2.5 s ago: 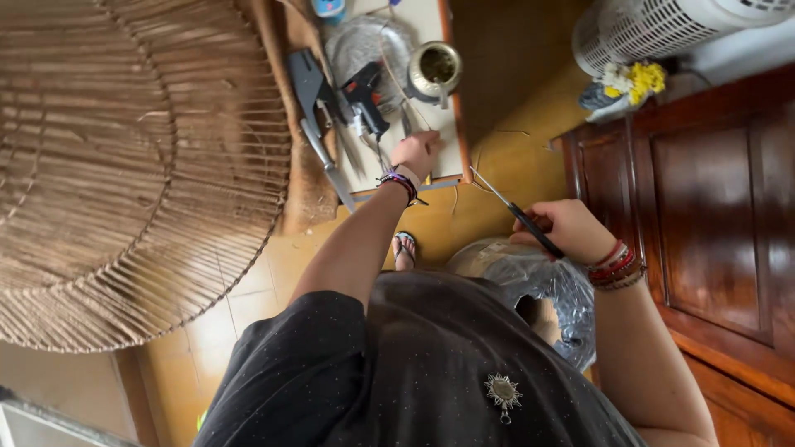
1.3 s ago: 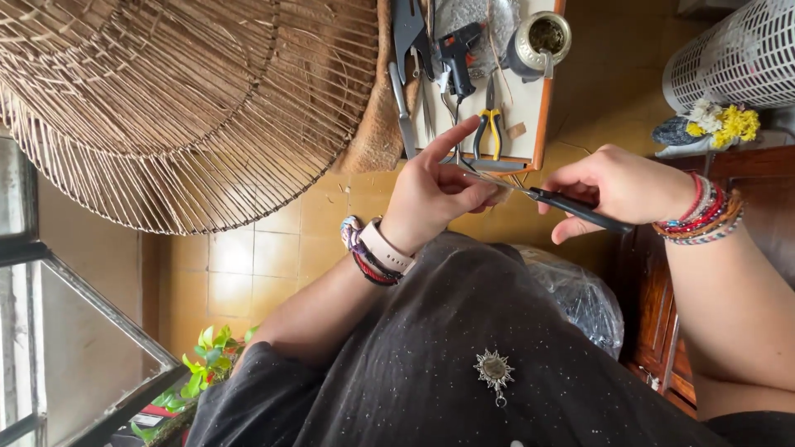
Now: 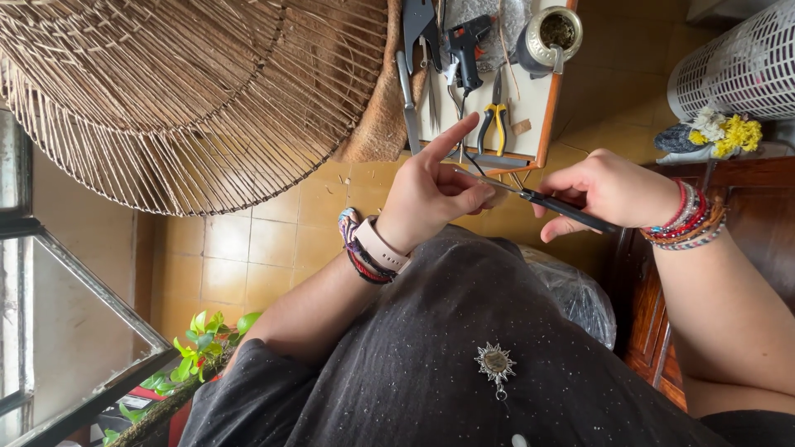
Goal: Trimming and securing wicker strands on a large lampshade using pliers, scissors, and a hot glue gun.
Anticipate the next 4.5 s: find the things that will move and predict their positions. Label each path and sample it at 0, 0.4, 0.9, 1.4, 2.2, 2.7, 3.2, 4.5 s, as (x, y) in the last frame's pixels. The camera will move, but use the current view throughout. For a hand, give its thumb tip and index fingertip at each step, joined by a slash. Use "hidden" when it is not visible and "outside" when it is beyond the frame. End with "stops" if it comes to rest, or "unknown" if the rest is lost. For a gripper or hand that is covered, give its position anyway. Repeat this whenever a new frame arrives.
black-handled scissors: (537, 199) (536, 183) (559, 182) (543, 165) hidden hidden hidden hidden
small brown sandpaper piece: (496, 194) (488, 188) (516, 120) (536, 104) stops
left hand: (489, 193)/(474, 119) (484, 186)/(469, 119) (507, 121)/(510, 98) (456, 145)/(477, 124) (435, 158)/(454, 134) (500, 309)/(527, 307) (521, 332)/(533, 331) (534, 305)/(547, 311)
right hand: (543, 242)/(541, 218) (524, 222)/(529, 207) (541, 215)/(550, 203) (524, 205)/(541, 190) (494, 112)/(493, 109) (516, 302)/(542, 302) (504, 335)/(527, 344) (539, 289)/(538, 285)

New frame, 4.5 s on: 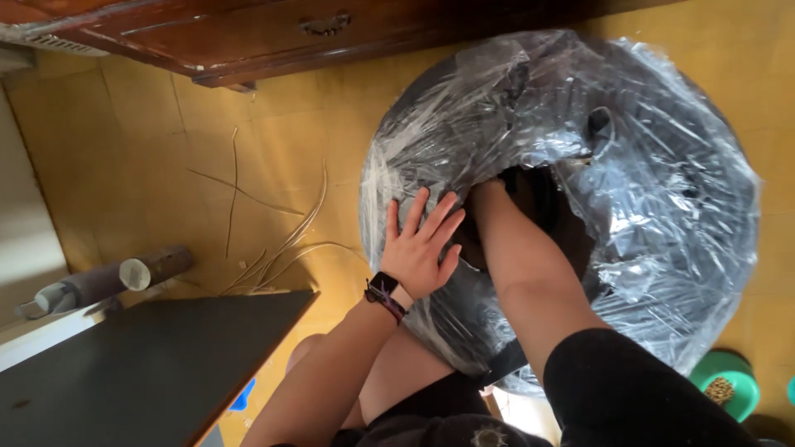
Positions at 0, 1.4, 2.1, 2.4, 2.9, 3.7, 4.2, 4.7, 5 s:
right hand: (448, 164)/(442, 162) outside unknown

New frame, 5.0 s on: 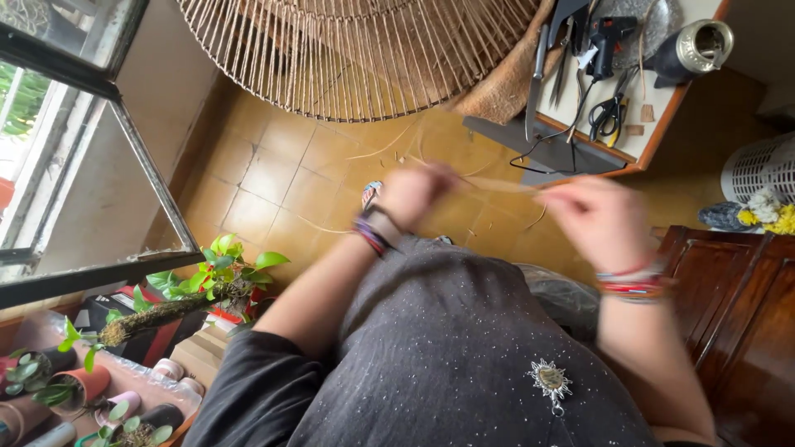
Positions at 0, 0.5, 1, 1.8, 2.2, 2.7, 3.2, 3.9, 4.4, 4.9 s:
black-handled scissors: (610, 109) (610, 109) (610, 109) (610, 109) (610, 109) (610, 109) (610, 109) (604, 143) (684, 199) (702, 208)
long wicker strand: (494, 185) (492, 179) (507, 173) (495, 192) (508, 165) (543, 171) (569, 141) (556, 132) (549, 190) (578, 203)
left hand: (445, 189)/(442, 185) (453, 180)/(457, 169) (474, 173)/(475, 163) (420, 169)/(415, 139) (381, 163)/(369, 168) (411, 160)/(404, 163) (550, 135)/(541, 141) (533, 120)/(528, 132) (473, 181)/(454, 183) (544, 208)/(540, 213)
right hand: (545, 197)/(540, 195) (541, 189)/(539, 186) (544, 181)/(539, 181) (585, 185)/(584, 187) (643, 188)/(648, 196) (666, 200)/(668, 204) (606, 128)/(616, 123) (586, 155)/(599, 142) (640, 191)/(660, 194) (642, 188)/(672, 195)

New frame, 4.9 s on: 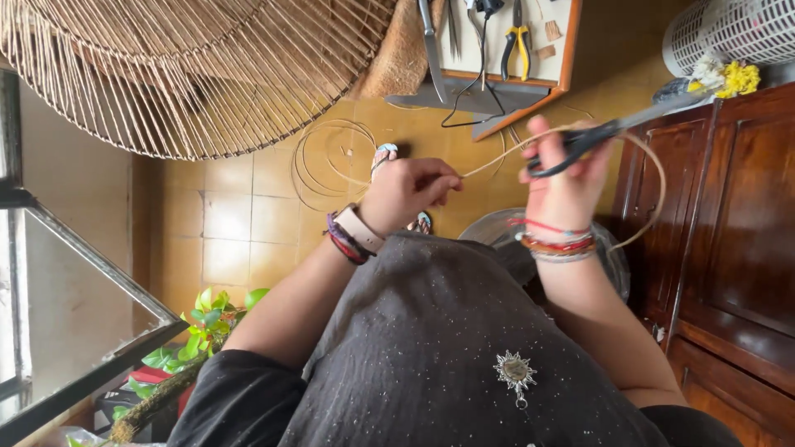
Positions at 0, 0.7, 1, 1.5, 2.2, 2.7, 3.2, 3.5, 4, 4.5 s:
black-handled scissors: (606, 130) (628, 159) (617, 150) (595, 150) (640, 141) (588, 171) (577, 203) (587, 198) (524, 87) (495, 41)
long wicker strand: (489, 164) (498, 174) (506, 176) (502, 177) (498, 162) (524, 151) (552, 186) (555, 180) (495, 77) (472, 13)
left hand: (458, 181)/(457, 186) (450, 183)/(448, 173) (478, 188)/(478, 188) (487, 196)/(487, 183) (440, 170)/(441, 179) (515, 155)/(516, 164) (544, 186)/(545, 191) (547, 180)/(546, 186) (485, 90)/(493, 88) (466, 14)/(475, 16)
right hand: (545, 128)/(577, 125) (581, 158)/(597, 151) (562, 155)/(583, 147) (542, 157)/(560, 145) (589, 144)/(606, 136) (551, 208)/(559, 182) (557, 233)/(549, 222) (556, 219)/(557, 218) (521, 109)/(535, 96) (491, 68)/(499, 50)

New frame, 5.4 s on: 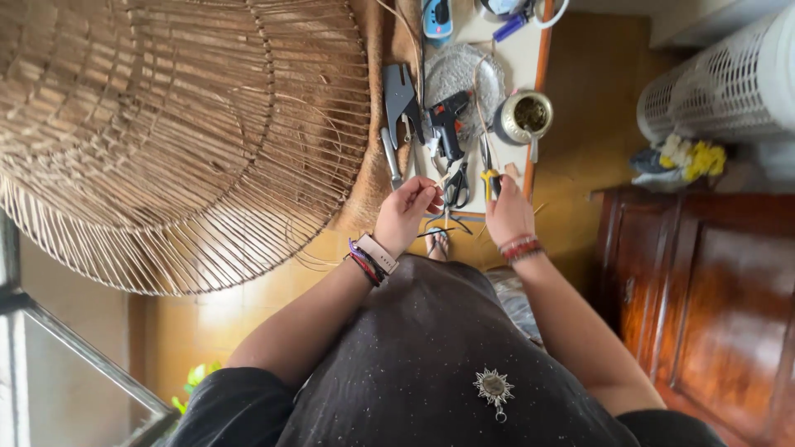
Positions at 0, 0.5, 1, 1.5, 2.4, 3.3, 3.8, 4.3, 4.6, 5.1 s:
yellow and black pliers: (489, 176) (451, 203) (372, 220) (249, 249) (239, 249) (201, 244) (194, 214) (211, 191) (271, 193) (469, 202)
long wicker strand: (439, 190) (437, 195) (271, 268) (136, 296) (123, 281) (82, 275) (100, 200) (99, 195) (194, 203) (369, 176)
left hand: (432, 188)/(439, 193) (436, 206)/(447, 207) (275, 279)/(293, 270) (137, 306)/(157, 305) (123, 286)/(141, 280) (88, 285)/(97, 272) (75, 201)/(110, 190) (80, 196)/(107, 190) (193, 210)/(210, 212) (368, 183)/(381, 188)
right hand: (493, 202)/(502, 180) (446, 225)/(443, 214) (401, 241)/(373, 238) (289, 258)/(237, 232) (267, 250)/(242, 234) (228, 245)/(211, 232) (225, 228)/(203, 201) (240, 208)/(226, 181) (282, 218)/(295, 199) (457, 217)/(480, 222)

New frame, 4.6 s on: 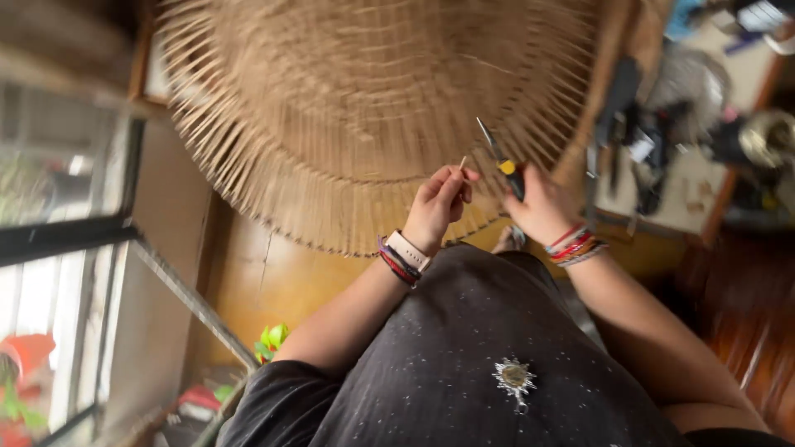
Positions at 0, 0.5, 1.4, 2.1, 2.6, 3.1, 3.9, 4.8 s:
yellow and black pliers: (507, 168) (655, 210) hidden hidden hidden hidden hidden hidden
black hot glue gun with orange tip: (655, 137) (655, 137) (662, 115) (735, 113) (705, 148) outside outside outside
long wicker strand: (461, 165) (621, 168) (636, 170) (686, 171) outside (744, 187) (758, 196) (757, 189)
left hand: (459, 172)/(476, 177) (619, 175)/(631, 182) (637, 176)/(649, 178) (677, 176)/(692, 176) outside (739, 207)/(750, 197) (751, 214)/(753, 204) (751, 208)/(750, 197)
right hand: (506, 195)/(522, 178) (639, 223)/(658, 232) (639, 152)/(663, 134) (712, 142)/(706, 130) (697, 194)/(688, 188) (790, 232)/(782, 222) outside/(781, 235) (787, 217)/(777, 228)

